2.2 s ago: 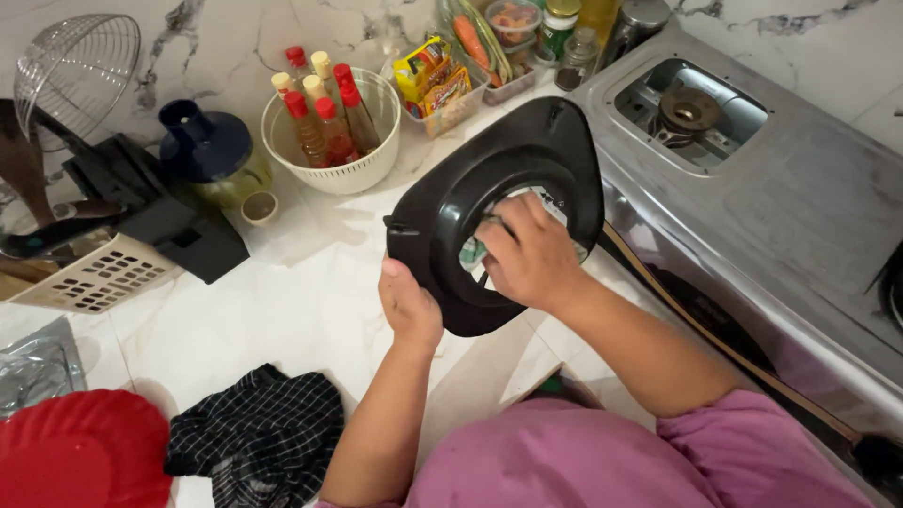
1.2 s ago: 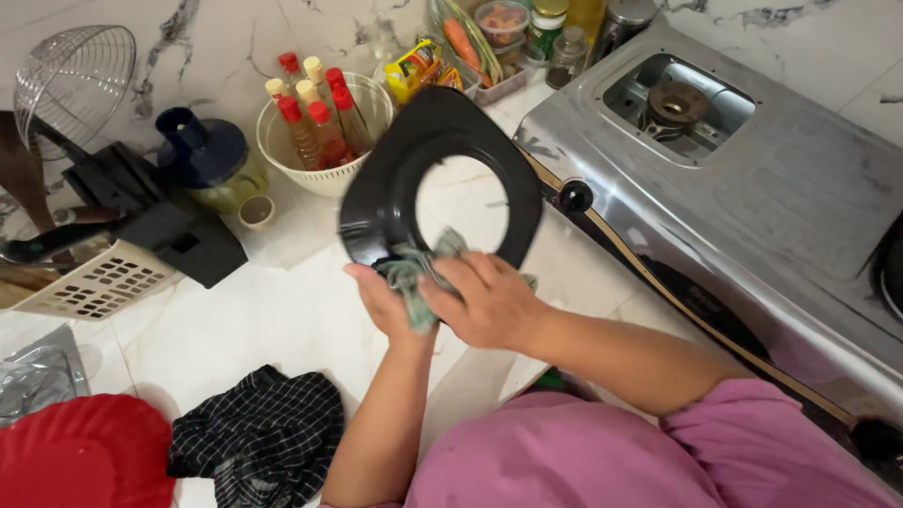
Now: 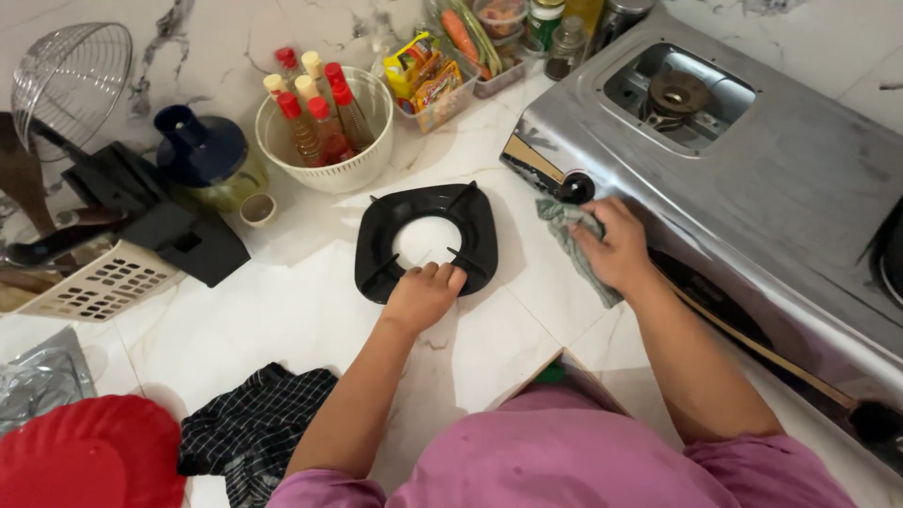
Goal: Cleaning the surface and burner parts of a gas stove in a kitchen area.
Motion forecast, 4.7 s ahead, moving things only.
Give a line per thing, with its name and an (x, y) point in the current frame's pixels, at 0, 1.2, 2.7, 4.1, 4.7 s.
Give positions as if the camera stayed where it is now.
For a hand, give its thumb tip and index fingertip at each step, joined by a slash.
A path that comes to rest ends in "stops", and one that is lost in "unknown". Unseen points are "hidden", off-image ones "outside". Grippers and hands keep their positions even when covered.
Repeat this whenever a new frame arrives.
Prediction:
black square burner pan support: (426, 243) (418, 213) stops
black square burner pan support: (890, 257) (890, 257) (407, 241) (422, 357) (523, 319)
green checked cleaning cloth: (576, 243) (839, 375) (565, 320) (502, 332) (564, 301)
left hand: (445, 286)/(449, 282) (860, 281)/(884, 249) (394, 311)/(390, 311) (397, 423)/(393, 425) (499, 370)/(490, 363)
right hand: (574, 226)/(582, 211) (844, 373)/(866, 352) (496, 341)/(482, 329) (502, 325)/(480, 305) (556, 292)/(548, 254)

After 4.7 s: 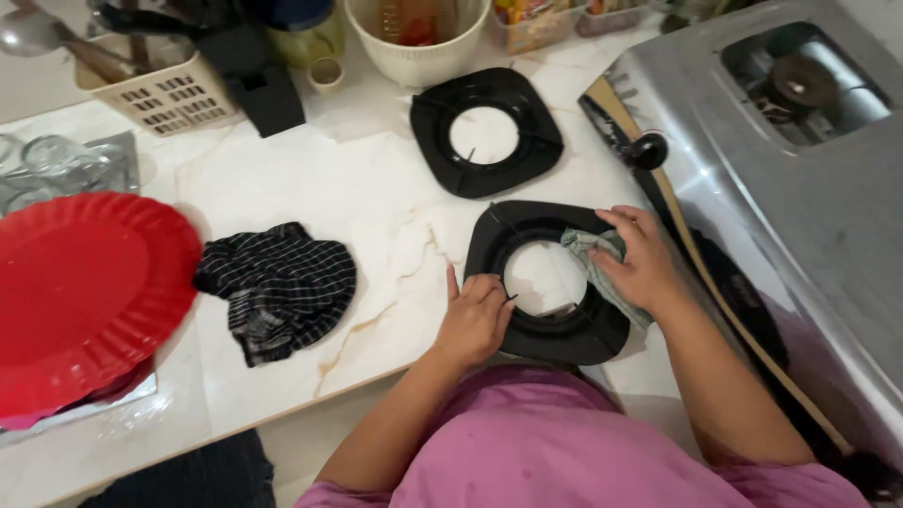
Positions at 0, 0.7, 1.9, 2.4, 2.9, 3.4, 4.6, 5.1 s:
black square burner pan support: (487, 133) (487, 133) (381, 217) (380, 206) stops
black square burner pan support: (546, 281) (559, 266) (538, 218) (538, 201) (535, 198) (540, 197) (538, 197) (531, 197)
green checked cleaning cloth: (598, 264) (598, 249) (559, 189) (569, 248) (556, 237) (546, 246) (549, 261) (570, 230)
left hand: (511, 305)/(505, 297) (475, 189)/(457, 150) (433, 274)/(422, 236) (516, 288)/(509, 245) (518, 286)/(506, 249) stops
right hand: (593, 253)/(601, 213) (595, 249)/(602, 221) (566, 192)/(562, 164) (567, 274)/(565, 249) (563, 259)/(564, 248) (542, 264)/(547, 260) (541, 288)/(543, 264) (567, 243)/(574, 239)

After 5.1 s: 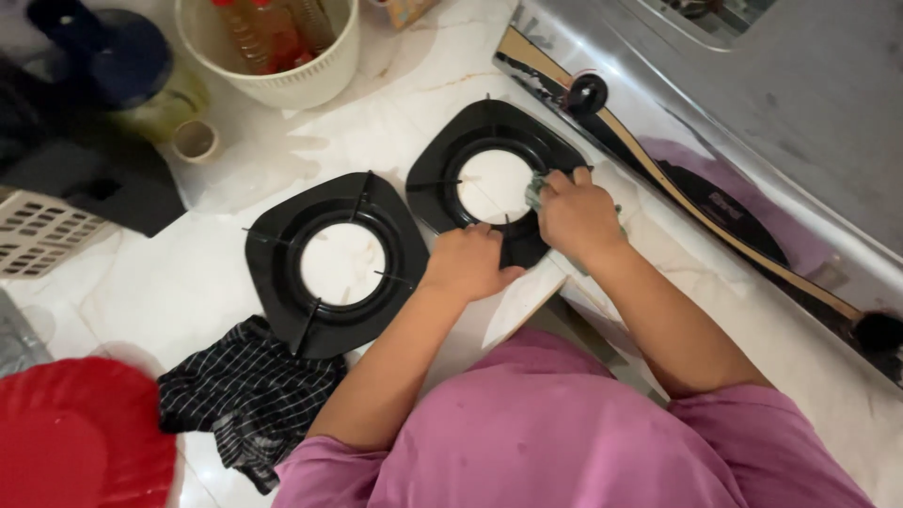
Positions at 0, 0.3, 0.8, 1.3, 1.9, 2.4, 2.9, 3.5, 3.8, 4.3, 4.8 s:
green checked cleaning cloth: (543, 195) (539, 202) (576, 197) (618, 239) (551, 247) (555, 192) (578, 280) (570, 198) (573, 202) (572, 195) (543, 243)
left hand: (520, 275)/(489, 247) (522, 275)/(490, 247) (521, 274)/(493, 248) (467, 270)/(467, 242) (550, 291)/(522, 214) (537, 289)/(521, 224) stops
right hand: (546, 210)/(551, 202) (547, 220)/(542, 203) (578, 216)/(578, 191) (617, 230)/(610, 210) (557, 272)/(546, 250) (561, 211)/(561, 202) (544, 254)/(541, 242) (576, 227)/(571, 200) (579, 222)/(573, 201) (574, 222)/(569, 200) (547, 259)/(543, 244)

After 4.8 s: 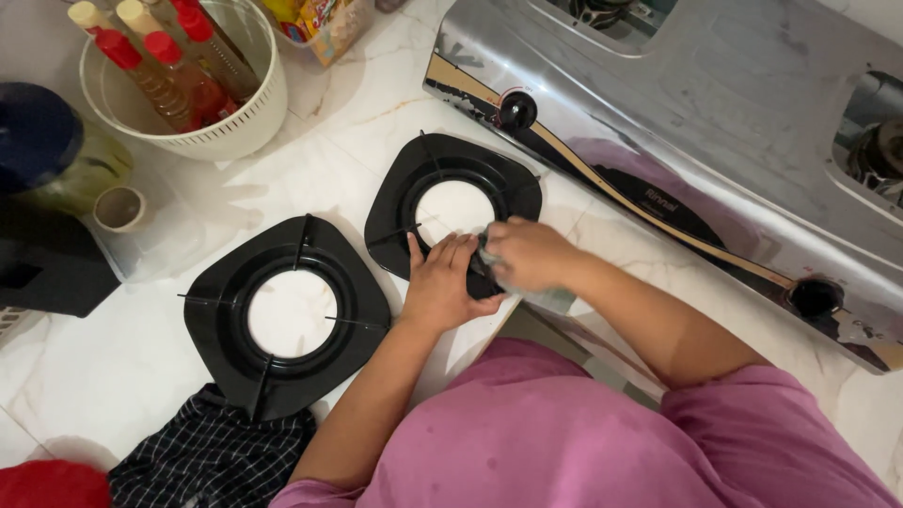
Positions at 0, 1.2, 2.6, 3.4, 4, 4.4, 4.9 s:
black square burner pan support: (453, 213) (444, 221) (443, 217) (446, 219) (455, 217) (455, 216) (448, 233)
green checked cleaning cloth: (494, 257) (597, 252) (490, 221) (510, 205) (511, 208) (510, 202) (566, 229)
left hand: (498, 304)/(471, 239) (391, 297)/(429, 259) (501, 298)/(475, 250) (498, 293)/(473, 246) (498, 291)/(475, 246) (493, 290)/(472, 244) (403, 294)/(418, 250)
right hand: (500, 272)/(494, 258) (585, 238)/(578, 221) (502, 236)/(496, 226) (520, 231)/(511, 214) (518, 235)/(509, 217) (517, 223)/(508, 205) (544, 212)/(538, 196)

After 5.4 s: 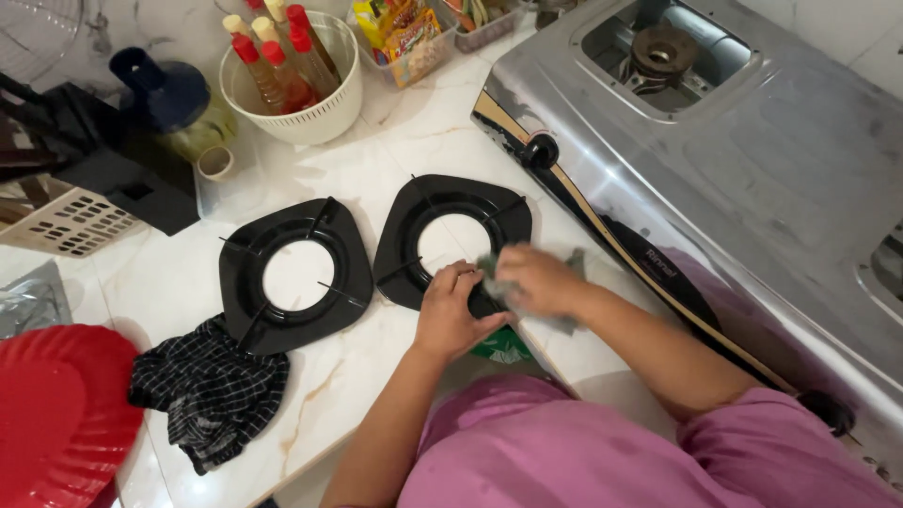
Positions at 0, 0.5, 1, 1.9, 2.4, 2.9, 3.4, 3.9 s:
black square burner pan support: (453, 244) (454, 243) (454, 240) (458, 243) (456, 220) (446, 175) (446, 180) (391, 185)
green checked cleaning cloth: (505, 279) (498, 233) (497, 217) (512, 254) (574, 226) (480, 151) (383, 188) (480, 220)
left hand: (506, 319)/(479, 272) (505, 316)/(480, 274) (504, 313)/(479, 273) (488, 321)/(480, 267) (469, 273)/(462, 247) (374, 178)/(379, 175) (372, 219)/(395, 221) (298, 251)/(329, 221)
right hand: (512, 296)/(502, 284) (498, 255)/(499, 249) (498, 234)/(498, 228) (527, 266)/(514, 252) (570, 207)/(574, 185) (497, 184)/(501, 157) (400, 220)/(398, 204) (480, 233)/(491, 219)

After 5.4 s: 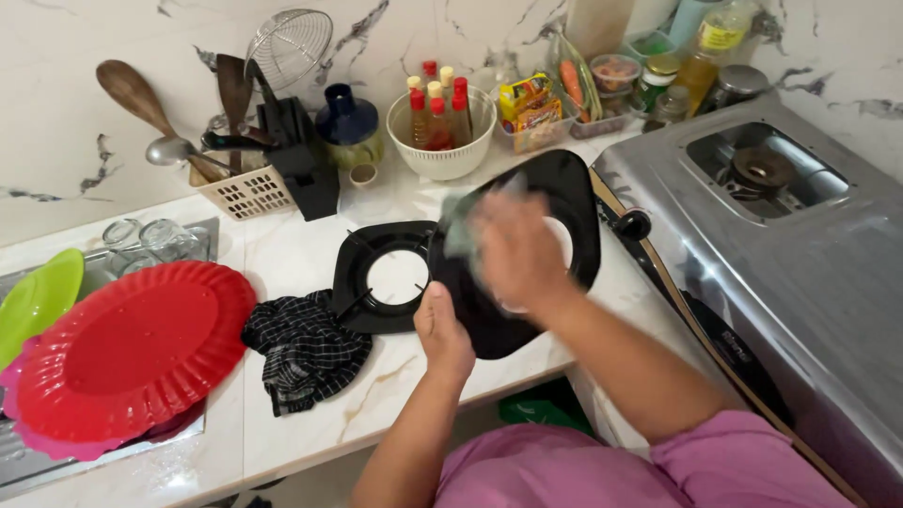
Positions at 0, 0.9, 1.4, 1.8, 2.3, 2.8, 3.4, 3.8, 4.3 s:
black square burner pan support: (515, 254) (505, 240) (502, 232) (448, 172) (394, 257) stops
green checked cleaning cloth: (466, 226) (423, 241) (471, 183) (662, 266) (640, 284) (617, 274) (661, 243) (667, 290) (839, 282)
left hand: (439, 292)/(458, 282) (421, 276)/(447, 271) (423, 248)/(447, 252) (426, 203)/(414, 196) (399, 308)/(410, 288) (403, 318)/(417, 296) (503, 296)/(522, 275) (673, 264)/(682, 251) (585, 172)/(578, 164)
right hand: (488, 241)/(478, 216) (431, 278)/(424, 257) (489, 206)/(480, 180) (695, 226)/(678, 221) (663, 249)/(642, 242) (657, 249)/(633, 241) (681, 214)/(693, 204) (701, 288)/(693, 267) (787, 310)/(824, 298)

